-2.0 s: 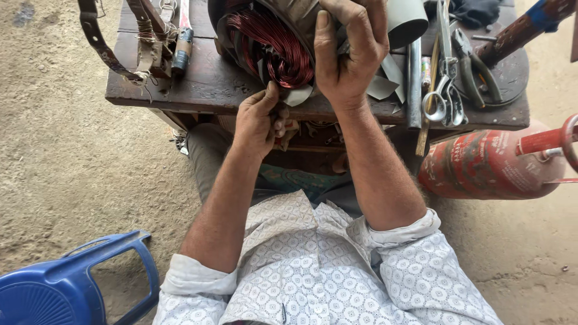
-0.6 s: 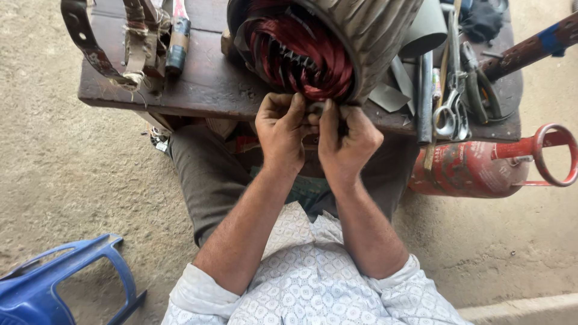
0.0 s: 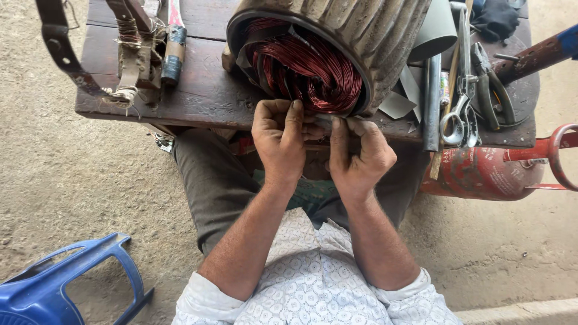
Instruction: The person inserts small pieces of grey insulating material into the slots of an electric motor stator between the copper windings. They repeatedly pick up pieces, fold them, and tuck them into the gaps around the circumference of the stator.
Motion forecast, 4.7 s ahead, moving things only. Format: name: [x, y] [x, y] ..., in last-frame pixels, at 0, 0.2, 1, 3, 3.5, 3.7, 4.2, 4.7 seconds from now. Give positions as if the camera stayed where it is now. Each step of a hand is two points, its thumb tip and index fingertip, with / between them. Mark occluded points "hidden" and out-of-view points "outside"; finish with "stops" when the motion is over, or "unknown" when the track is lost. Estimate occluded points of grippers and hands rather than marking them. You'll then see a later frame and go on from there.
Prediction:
ribbed motor stator with copper windings: [325, 47] [325, 47] [325, 47] [319, 38] [286, 34] [286, 29] [286, 13] [329, 77]
grey insulating paper piece: [396, 105] [396, 105] [396, 105] [396, 105] [396, 105] [396, 105] [396, 105] [425, 106]
left hand: [295, 102]/[291, 108] [292, 98]/[289, 104] [322, 109]/[333, 118] outside unknown

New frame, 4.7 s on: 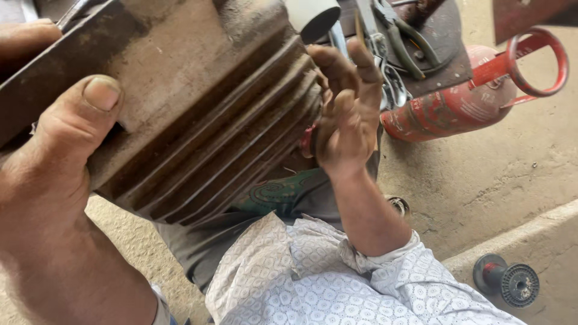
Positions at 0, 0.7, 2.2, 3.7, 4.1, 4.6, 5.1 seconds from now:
ribbed motor stator with copper windings: [185, 108] [229, 133] [153, 127] [139, 115] [151, 111] [160, 103] [150, 119]
grey insulating paper piece: [323, 78] [364, 60] [256, 30] [160, 109] [193, 147] [204, 133] [197, 138]
left hand: [95, 114]/[67, 73] [179, 144]/[144, 110] [183, 162]/[109, 51] [140, 129]/[144, 127] [161, 112]/[155, 106] [169, 124]/[170, 124] [163, 137]/[166, 137]
right hand: [333, 96]/[342, 58] [354, 102]/[357, 103] [266, 93]/[276, 68] [134, 83]/[130, 38] [144, 82]/[143, 44] [148, 63]/[145, 35] [156, 89]/[150, 66]

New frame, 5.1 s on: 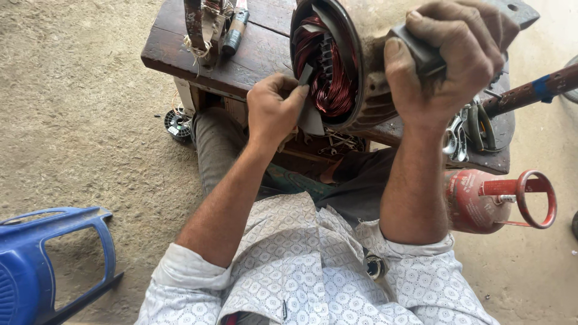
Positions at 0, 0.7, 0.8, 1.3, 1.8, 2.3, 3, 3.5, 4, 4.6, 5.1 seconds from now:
ribbed motor stator with copper windings: [379, 56] [380, 76] [379, 80] [414, 95] [409, 86] [421, 88] [421, 80] [419, 80] [422, 82] [423, 77] [425, 69]
grey insulating paper piece: [309, 104] [265, 88] [275, 70] [305, 57] [333, 45] [301, 106] [335, 77] [341, 73] [322, 108] [329, 71] [324, 70]
left hand: [303, 85]/[300, 87] [253, 69]/[256, 79] [258, 58]/[262, 56] unknown
right hand: [400, 41]/[411, 27] [394, 96]/[421, 65] [406, 93]/[419, 76] [426, 112]/[443, 108] [425, 114]/[436, 113] [404, 117]/[410, 119] [406, 115]/[415, 118] [403, 116]/[410, 116] [405, 115]/[411, 116] [400, 115]/[408, 110] [401, 113]/[412, 109]

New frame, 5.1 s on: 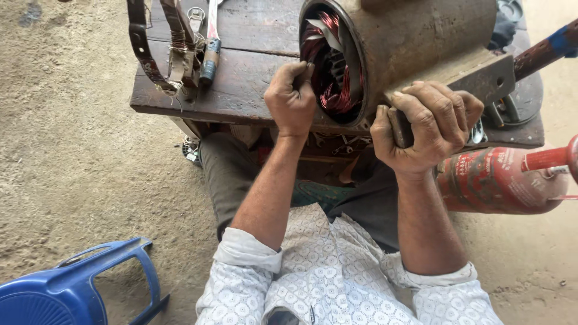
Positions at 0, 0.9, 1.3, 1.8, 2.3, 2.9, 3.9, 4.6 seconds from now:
ribbed motor stator with copper windings: [402, 52] [392, 51] [390, 49] [396, 56] [398, 54] [427, 76] stops
left hand: [307, 67]/[306, 67] [314, 58]/[311, 63] [310, 73]/[310, 75] [313, 76]/[314, 78] [317, 82]/[315, 84] [297, 107]/[283, 97] [345, 173]/[343, 169] [354, 188]/[356, 175]
right hand: [385, 105]/[395, 99] [384, 100]/[393, 93] [387, 104]/[396, 95] [403, 108]/[412, 98] [405, 109]/[416, 98] [554, 138]/[555, 128] [413, 109]/[424, 99] [404, 205]/[396, 203]

